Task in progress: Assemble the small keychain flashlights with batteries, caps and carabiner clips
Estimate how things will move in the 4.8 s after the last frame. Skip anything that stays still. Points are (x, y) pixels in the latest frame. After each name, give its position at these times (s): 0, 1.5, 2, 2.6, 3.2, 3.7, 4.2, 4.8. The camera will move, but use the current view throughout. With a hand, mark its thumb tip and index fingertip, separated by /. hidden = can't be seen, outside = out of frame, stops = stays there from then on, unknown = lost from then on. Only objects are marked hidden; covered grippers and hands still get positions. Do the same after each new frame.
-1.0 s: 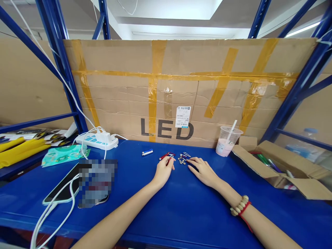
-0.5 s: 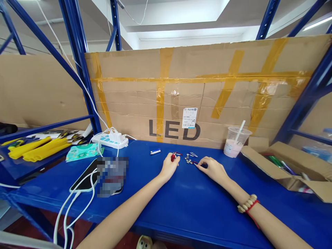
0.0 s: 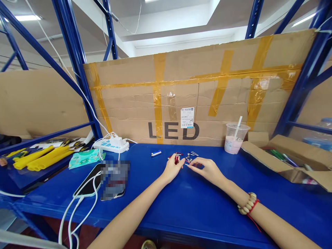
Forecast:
red mini flashlight: (176, 160) (171, 157) (171, 157) (171, 156) (175, 160) (175, 160) (176, 160) (179, 158)
red carabiner clip with cap: (188, 165) (180, 161) (180, 161) (180, 162) (181, 164) (181, 166) (183, 163) (183, 158)
left hand: (184, 158)/(179, 162) (176, 156)/(174, 159) (175, 157)/(174, 159) (174, 155)/(174, 158) (176, 160)/(178, 160) (176, 161)/(178, 162) (178, 160)/(179, 161) (182, 161)/(183, 164)

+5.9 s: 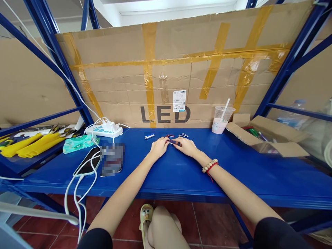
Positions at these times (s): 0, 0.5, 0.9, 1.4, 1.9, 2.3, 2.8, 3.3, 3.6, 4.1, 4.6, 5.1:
left hand: (169, 142)/(170, 141) (167, 145)/(166, 142) (165, 143)/(164, 142) (168, 143)/(163, 144) (164, 142)/(163, 142) (162, 141)/(160, 141) (165, 142)/(165, 139) (168, 141)/(169, 139) (159, 141)/(164, 135) (159, 141)/(162, 136) stops
right hand: (175, 145)/(172, 141) (180, 141)/(178, 141) (180, 141)/(176, 137) (178, 144)/(174, 141) (178, 144)/(173, 140) (177, 142)/(174, 140) (177, 145)/(174, 145) (179, 142)/(175, 140) (182, 142)/(174, 139) stops

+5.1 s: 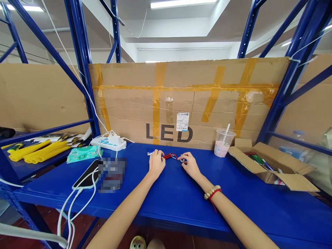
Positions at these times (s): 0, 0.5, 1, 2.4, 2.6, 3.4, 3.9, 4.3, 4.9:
silver mini flashlight: (151, 154) hidden hidden hidden hidden hidden (154, 155) (155, 155) (171, 161)
left hand: (161, 157)/(163, 156) (154, 158)/(153, 150) (157, 158)/(155, 151) (156, 157)/(156, 152) (157, 157)/(156, 153) (157, 156)/(157, 153) (155, 156)/(152, 153) (155, 154)/(154, 154) (173, 161)/(172, 163)
right hand: (185, 164)/(176, 159) (184, 164)/(178, 159) (182, 163)/(178, 160) (184, 163)/(180, 159) (185, 164)/(179, 159) (182, 163)/(179, 159) (182, 162)/(185, 161) (182, 165)/(182, 164) (180, 165)/(181, 165)

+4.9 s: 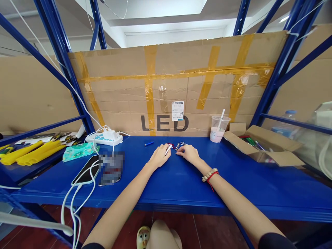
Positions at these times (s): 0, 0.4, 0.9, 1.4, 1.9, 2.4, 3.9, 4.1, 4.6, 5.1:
right hand: (177, 153)/(178, 153) (176, 146)/(175, 146) (173, 146)/(172, 146) (172, 146)/(172, 147) (172, 149)/(171, 149) (172, 149)/(172, 150) (175, 151)/(174, 151) (175, 151)/(174, 152) (179, 152)/(174, 151) (178, 151)/(174, 151)

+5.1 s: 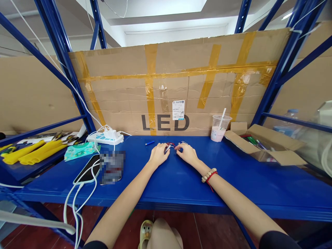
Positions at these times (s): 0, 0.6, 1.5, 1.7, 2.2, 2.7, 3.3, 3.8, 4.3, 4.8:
right hand: (179, 151)/(175, 150) (179, 151)/(175, 150) (178, 151)/(176, 149) (178, 151)/(176, 150) (178, 150)/(177, 152) (172, 146)/(171, 146) (172, 147)/(171, 148) (172, 150)/(171, 151) (171, 150)/(170, 150) (175, 146)/(173, 143)

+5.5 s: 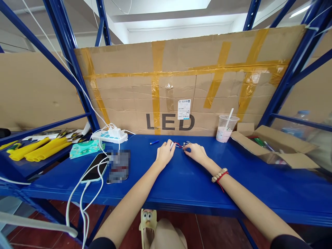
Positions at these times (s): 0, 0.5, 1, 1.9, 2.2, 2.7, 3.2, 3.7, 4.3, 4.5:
left hand: (175, 144)/(172, 145) (173, 145)/(172, 143) (170, 146)/(170, 142) (172, 147)/(170, 142) (172, 147)/(170, 143) (173, 145)/(172, 143) (178, 146)/(177, 149) stops
right hand: (187, 151)/(183, 150) (182, 152)/(179, 152) (180, 155)/(178, 154) (178, 156)/(177, 155) (178, 156)/(178, 156) (178, 156)/(179, 155) (182, 143)/(179, 142) (180, 145)/(179, 145) stops

